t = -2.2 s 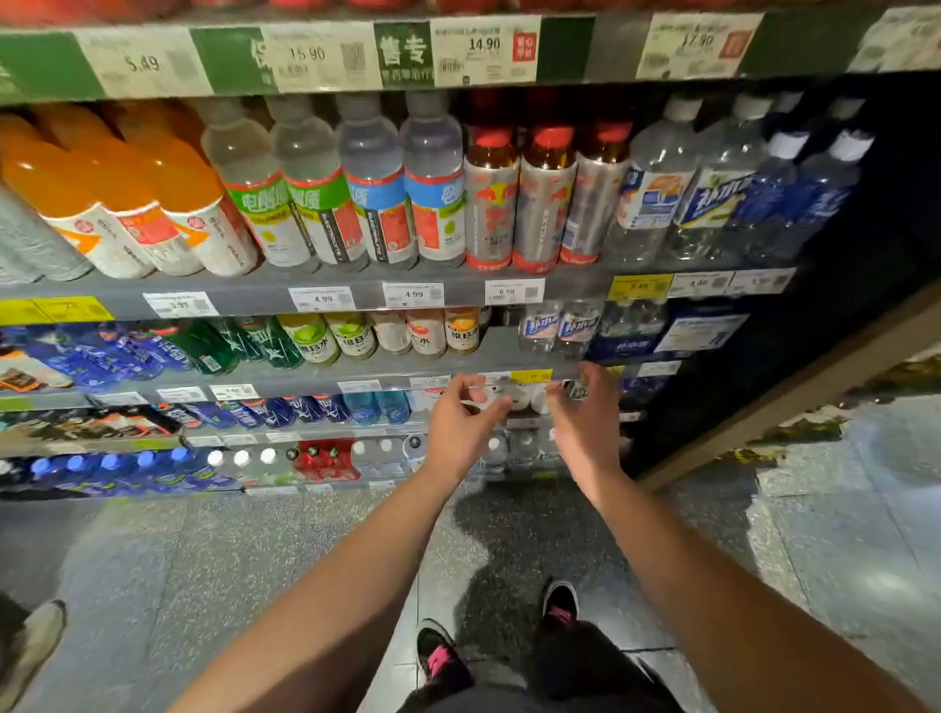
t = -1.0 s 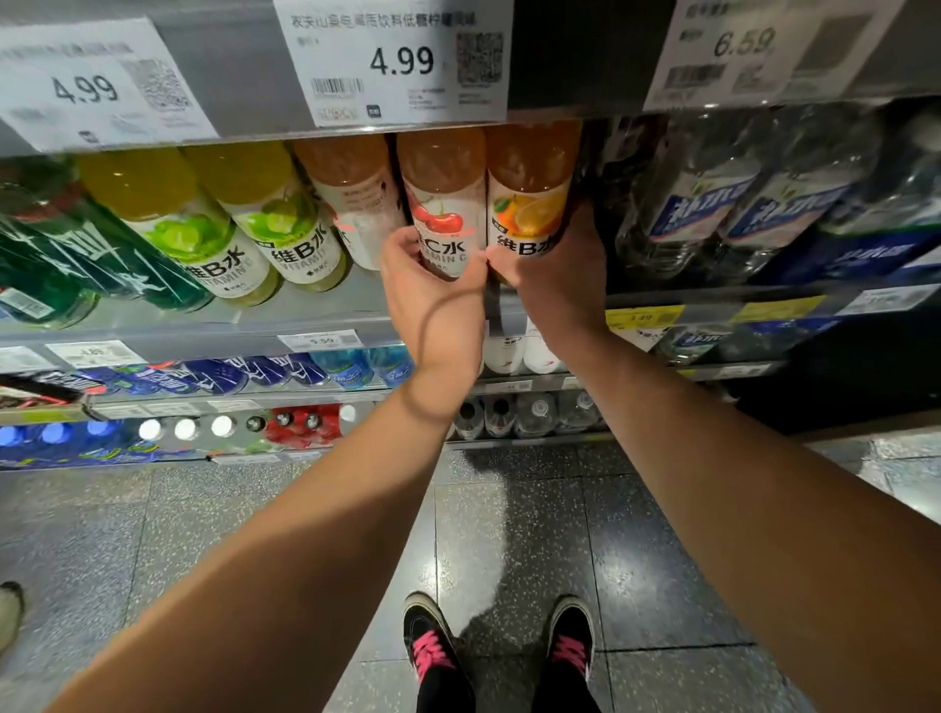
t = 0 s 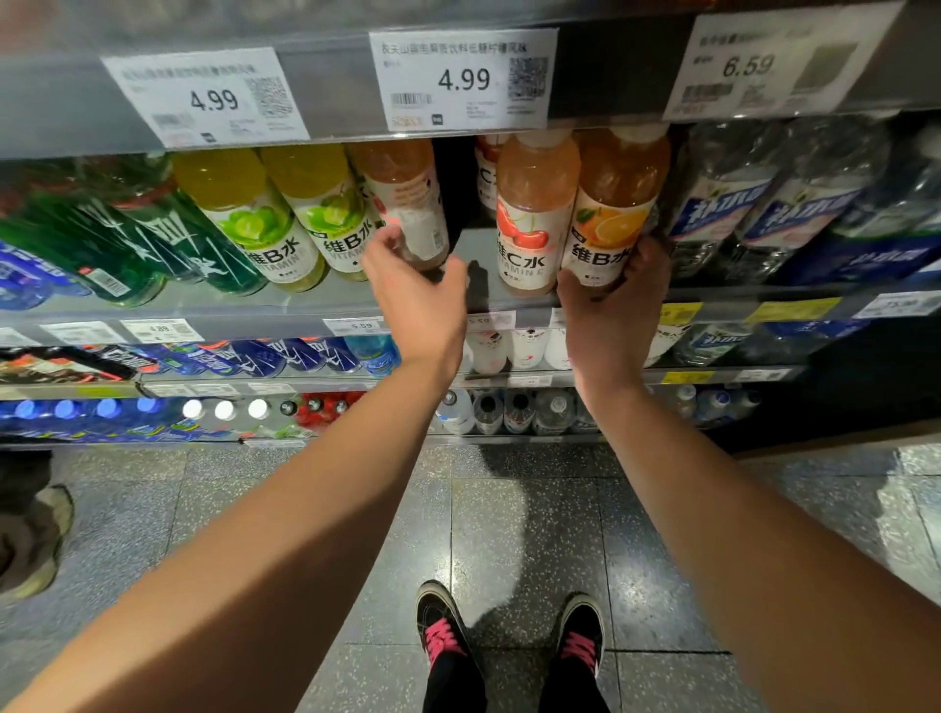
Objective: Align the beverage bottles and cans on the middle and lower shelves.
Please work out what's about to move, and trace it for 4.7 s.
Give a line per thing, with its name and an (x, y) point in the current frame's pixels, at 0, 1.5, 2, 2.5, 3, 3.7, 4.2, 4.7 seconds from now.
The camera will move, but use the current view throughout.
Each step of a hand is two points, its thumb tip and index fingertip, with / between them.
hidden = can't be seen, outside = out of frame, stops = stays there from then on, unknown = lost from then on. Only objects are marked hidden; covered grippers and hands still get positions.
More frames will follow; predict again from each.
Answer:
peach-colored vitamin water bottle: (404, 203) (469, 224) stops
bright yellow lime vitamin water bottle: (254, 221) (254, 221) (265, 209) (291, 218) (322, 215) (358, 233) stops
darker yellow lime vitamin water bottle: (331, 213) (331, 213) (336, 200) (354, 215) (377, 216) (392, 220) stops
green sports drink bottle with red ring: (184, 231) (184, 231) (184, 231) (184, 231) (184, 231) (184, 231) (184, 231) (209, 218)
green sports drink bottle with red ring: (129, 229) (129, 229) (129, 229) (129, 229) (129, 229) (129, 229) (129, 229) (153, 216)
left hand: (453, 262)/(406, 239) (320, 280)/(261, 259) (316, 256)/(258, 230) (333, 275)/(294, 240) (356, 276)/(320, 231) (274, 297)/(239, 269) (166, 255)/(101, 244) (188, 246)/(142, 228)
right hand: (558, 271)/(629, 238) (410, 320)/(436, 296) (325, 255)/(375, 204) (332, 280)/(385, 240) (365, 276)/(416, 243) (320, 306)/(346, 289) (198, 271)/(244, 236) (190, 251)/(239, 224)

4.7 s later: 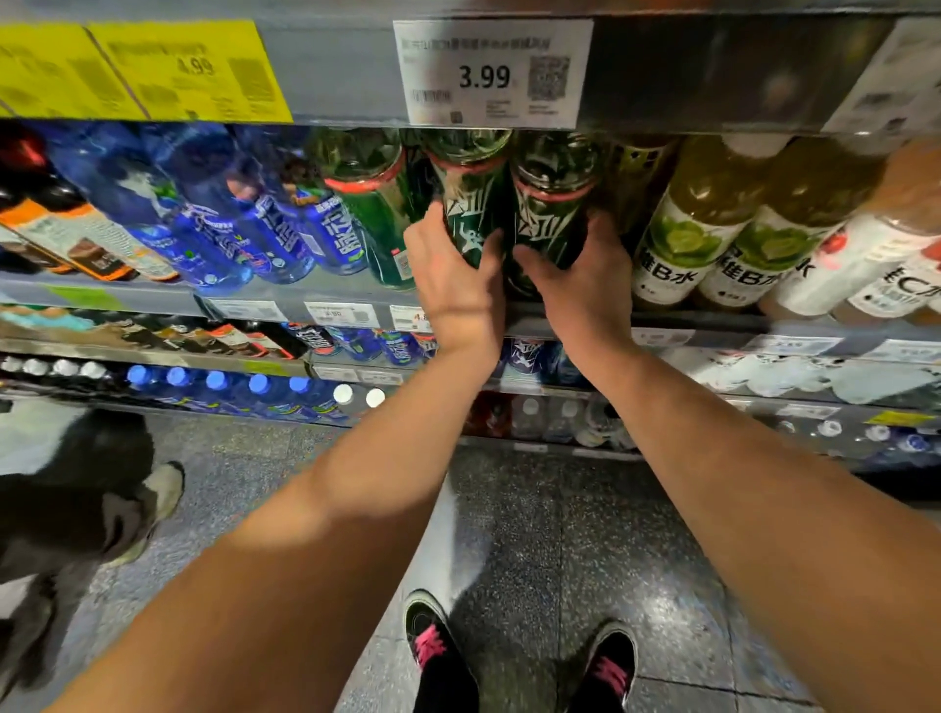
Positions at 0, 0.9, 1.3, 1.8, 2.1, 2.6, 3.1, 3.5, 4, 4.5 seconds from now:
green sports drink bottle with red ring: (551, 210) (580, 217) (583, 215) (577, 216) (582, 216) (593, 232) stops
green sports drink bottle with red ring: (469, 201) (488, 219) stops
green sports drink bottle with red ring: (375, 206) (375, 206) (390, 197) (402, 206) (401, 212) (409, 207) stops
blue drink bottle with pink graphic: (240, 209) (240, 209) (240, 209) (240, 209) (240, 209) (240, 209) (245, 198) (248, 198) (263, 191) (257, 200)
left hand: (495, 236)/(442, 212) (426, 256)/(393, 237) (423, 237)/(369, 217) (442, 258)/(379, 243) (420, 271)/(371, 239) (283, 269)/(217, 230) (262, 250)/(222, 223) (264, 251)/(226, 227) (297, 231)/(244, 212) (290, 246)/(245, 215)
right hand: (519, 243)/(562, 218) (532, 252)/(595, 222) (533, 251)/(606, 224) (536, 254)/(602, 228) (537, 281)/(615, 252) (318, 273)/(363, 237) (306, 239)/(364, 209) (292, 252)/(363, 217) (312, 248)/(384, 207) (310, 253)/(375, 212)

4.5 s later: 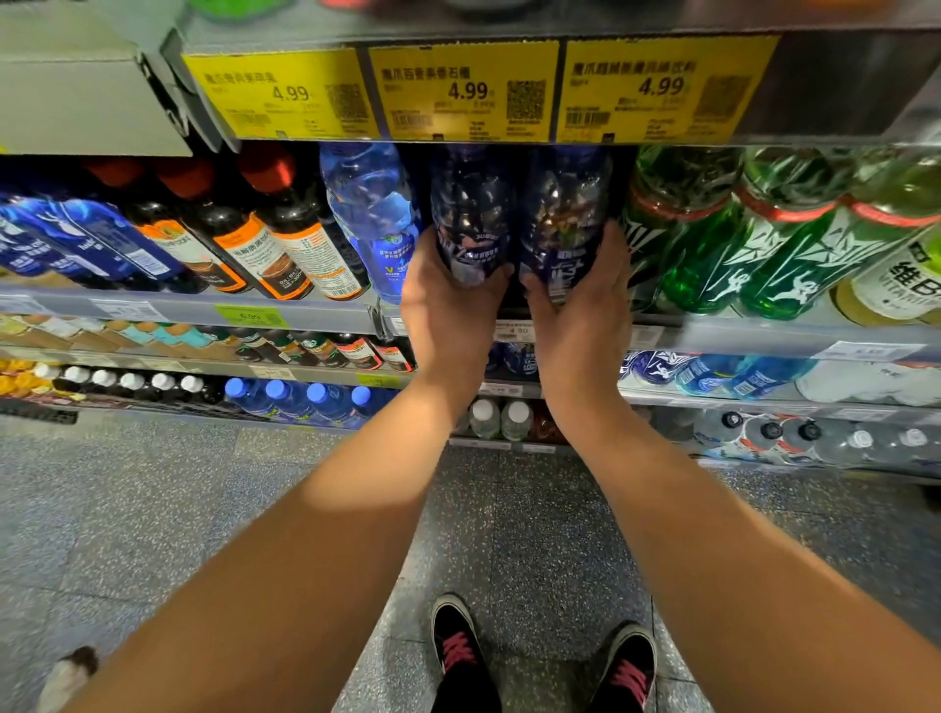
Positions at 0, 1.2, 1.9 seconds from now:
blue drink bottle with green graphic: (375, 221) (396, 211) (401, 219)
left hand: (507, 264)/(458, 232) (437, 251)/(383, 238) (440, 274)/(390, 257)
right hand: (533, 271)/(610, 228) (529, 283)/(607, 253) (547, 253)/(621, 237)

